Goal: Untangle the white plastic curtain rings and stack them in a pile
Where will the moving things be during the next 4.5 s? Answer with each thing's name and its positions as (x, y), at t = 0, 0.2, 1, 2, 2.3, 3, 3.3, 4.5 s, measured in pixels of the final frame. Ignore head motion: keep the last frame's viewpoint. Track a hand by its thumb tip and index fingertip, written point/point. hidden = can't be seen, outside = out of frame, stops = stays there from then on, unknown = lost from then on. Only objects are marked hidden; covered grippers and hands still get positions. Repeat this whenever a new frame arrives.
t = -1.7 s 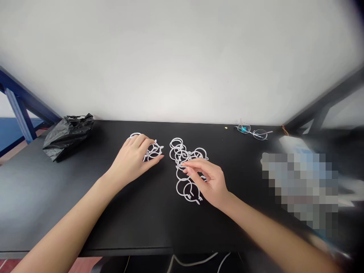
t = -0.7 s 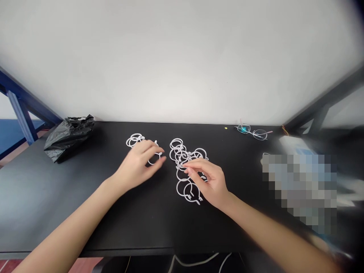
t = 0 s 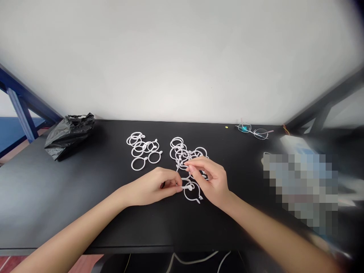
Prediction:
white plastic curtain ring: (183, 184) (178, 172) (170, 185) (172, 175) (170, 177) (171, 178) (171, 178) (148, 151)
left hand: (182, 189)/(179, 194) (179, 173)/(177, 180) (177, 168)/(165, 186) (183, 182)/(179, 176) (181, 181)/(176, 180) (184, 180)/(178, 183) (182, 179)/(178, 183) (158, 152)/(153, 147)
right hand: (192, 169)/(185, 167) (193, 168)/(188, 163) (184, 181)/(178, 175) (185, 176)/(184, 177) (186, 178)/(185, 184) (187, 178)/(186, 186) (189, 177)/(187, 188) (189, 173)/(186, 176)

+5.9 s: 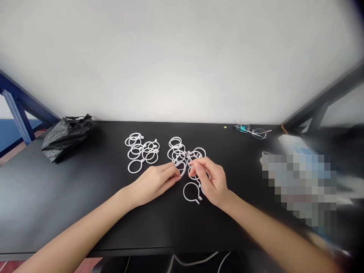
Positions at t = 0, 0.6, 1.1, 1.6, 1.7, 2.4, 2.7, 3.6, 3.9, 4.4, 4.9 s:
white plastic curtain ring: (180, 169) (177, 161) (172, 171) (169, 174) (169, 173) (168, 173) (168, 173) (149, 153) stops
left hand: (178, 177)/(177, 181) (170, 160)/(171, 171) (181, 181)/(179, 166) (177, 176)/(176, 172) (177, 175)/(176, 171) (179, 174)/(178, 173) (178, 174)/(177, 173) (157, 151)/(156, 150) (154, 150)/(151, 148) (154, 151)/(150, 149) (157, 149)/(155, 146)
right hand: (197, 166)/(190, 168) (184, 174)/(184, 169) (185, 173)/(177, 172) (184, 177)/(176, 173) (185, 175)/(176, 172) (186, 175)/(177, 173) (186, 175)/(177, 174) (188, 170)/(180, 170) (190, 169)/(182, 172) stops

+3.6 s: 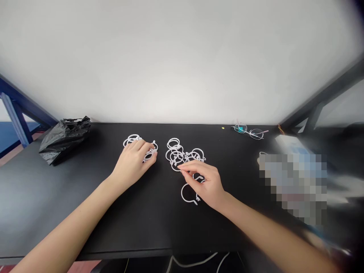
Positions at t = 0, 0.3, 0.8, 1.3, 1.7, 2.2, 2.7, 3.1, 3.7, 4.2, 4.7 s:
white plastic curtain ring: (172, 155) (172, 155) (172, 155) (172, 155) (172, 155) (175, 157) (175, 159) (175, 161) (176, 164) (176, 165) (178, 166)
left hand: (156, 152)/(154, 151) (153, 151)/(150, 149) (152, 152)/(148, 150) (155, 150)/(153, 147) (180, 186)/(186, 164) (180, 189)/(188, 166) (177, 180)/(182, 169) (177, 181)/(184, 169) (177, 180)/(185, 165) (176, 172)/(183, 164) (171, 171)/(177, 167)
right hand: (186, 171)/(178, 171) (188, 170)/(180, 173) (190, 171)/(181, 174) (190, 170)/(180, 176) (190, 171)/(179, 174) (190, 171)/(179, 174) (190, 170)/(179, 175) (190, 170)/(180, 174) (191, 168)/(181, 171) (193, 165)/(183, 166) (193, 164)/(184, 165)

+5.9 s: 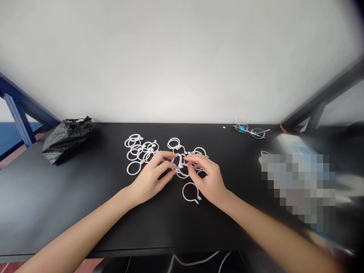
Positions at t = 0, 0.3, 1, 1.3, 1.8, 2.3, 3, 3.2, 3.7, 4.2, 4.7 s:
white plastic curtain ring: (177, 162) (175, 162) (174, 172) (172, 170) (168, 172) (166, 176) (164, 177) (165, 178) (166, 178) (164, 176) (145, 151)
left hand: (173, 170)/(177, 170) (171, 171)/(175, 171) (179, 181)/(181, 163) (178, 177)/(179, 163) (177, 178)/(173, 169) (177, 178)/(174, 176) (175, 178)/(172, 180) (175, 178)/(173, 180) (177, 178)/(175, 183) (175, 174)/(173, 176) (152, 149)/(152, 147)
right hand: (191, 166)/(183, 162) (188, 168)/(182, 163) (185, 172)/(181, 172) (186, 171)/(181, 171) (184, 173)/(179, 171) (181, 178)/(174, 176) (180, 180)/(175, 178) (179, 181)/(174, 179) (179, 181)/(177, 180) (181, 177)/(178, 174) (188, 165)/(186, 166)

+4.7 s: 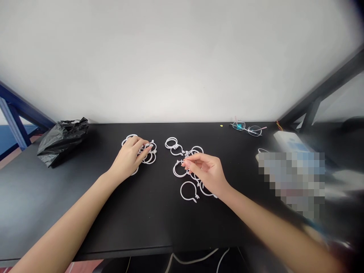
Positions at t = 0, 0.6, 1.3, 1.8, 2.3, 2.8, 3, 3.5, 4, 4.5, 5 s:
white plastic curtain ring: (180, 168) (180, 168) (179, 169) (175, 161) (176, 166) (174, 170) (175, 171) stops
left hand: (150, 148)/(150, 147) (151, 149)/(152, 148) (177, 178)/(177, 180) (172, 172)/(173, 173) (173, 175)/(172, 180) (176, 176)/(177, 166) (179, 178)/(183, 168) (178, 179)/(183, 168) (178, 178)/(182, 174) (177, 178)/(182, 170) (179, 178)/(185, 169)
right hand: (185, 163)/(184, 165) (185, 162)/(184, 164) (183, 162)/(182, 164) (181, 169)/(182, 158) (181, 167)/(179, 163) (180, 168)/(177, 170) stops

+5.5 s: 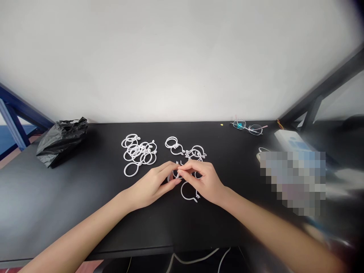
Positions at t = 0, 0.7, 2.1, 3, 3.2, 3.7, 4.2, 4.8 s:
white plastic curtain ring: (173, 175) (171, 174) (153, 159) stops
white plastic curtain ring: (189, 190) (189, 190) (189, 190) (185, 182) (185, 180) (185, 177) stops
left hand: (179, 180)/(183, 175) (177, 176)/(180, 170) (183, 195)/(187, 185) (181, 188)/(179, 186) (179, 186)/(179, 184) (178, 182)/(181, 180) (176, 180)/(180, 180) (174, 177)/(180, 178)

